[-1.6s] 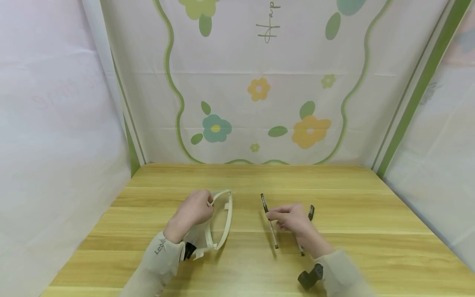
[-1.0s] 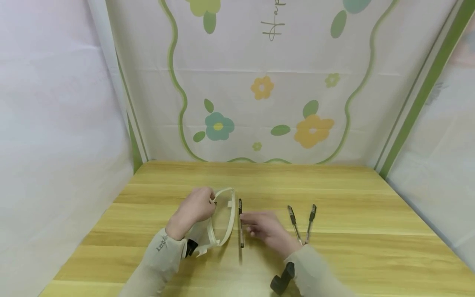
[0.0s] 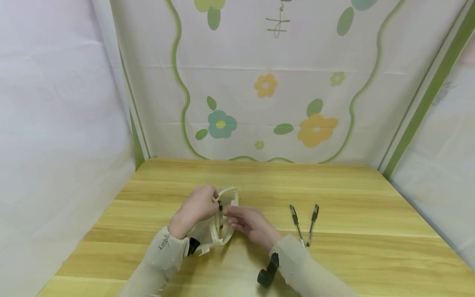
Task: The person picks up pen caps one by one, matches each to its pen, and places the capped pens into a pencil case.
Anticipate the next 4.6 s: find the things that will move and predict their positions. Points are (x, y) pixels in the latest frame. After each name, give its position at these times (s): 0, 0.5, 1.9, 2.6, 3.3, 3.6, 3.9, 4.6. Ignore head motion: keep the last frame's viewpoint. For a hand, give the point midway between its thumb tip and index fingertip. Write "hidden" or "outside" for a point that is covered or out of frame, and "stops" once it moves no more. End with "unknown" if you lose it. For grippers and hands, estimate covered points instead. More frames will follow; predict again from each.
black capped gel pen: (298, 225) (298, 225) (298, 227) (299, 227) (298, 227) (298, 227) (292, 225) (254, 225)
right hand: (227, 211) (267, 207) (294, 225) (294, 227) (293, 229) (292, 229) (289, 224) (251, 221)

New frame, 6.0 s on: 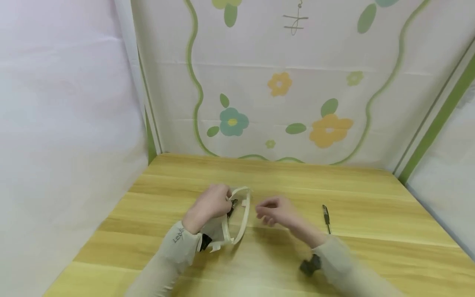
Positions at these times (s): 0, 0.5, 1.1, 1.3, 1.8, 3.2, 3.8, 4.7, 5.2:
black capped gel pen: (328, 226) (328, 226) (335, 233) (335, 234) (337, 232) (336, 230) (303, 230) (258, 222) (255, 223)
left hand: (222, 204) (229, 209) (227, 209) (227, 209) (228, 210) (227, 209) (227, 208) (224, 205) (230, 208)
right hand: (255, 211) (326, 209) (332, 224) (330, 227) (328, 227) (328, 226) (294, 223) (249, 219) (245, 219)

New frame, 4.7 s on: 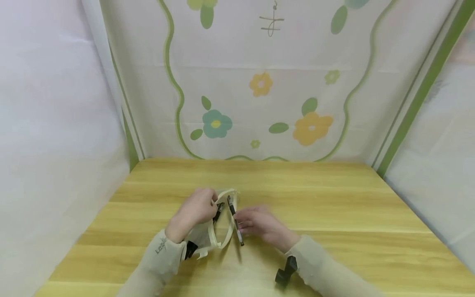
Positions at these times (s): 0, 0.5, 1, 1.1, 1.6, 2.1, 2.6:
black capped gel pen: (235, 220) (231, 222) (224, 219) (223, 220) (222, 218) (220, 220) hidden
right hand: (233, 220) (230, 220) (223, 217) (223, 217) (222, 218) (220, 218) (230, 217)

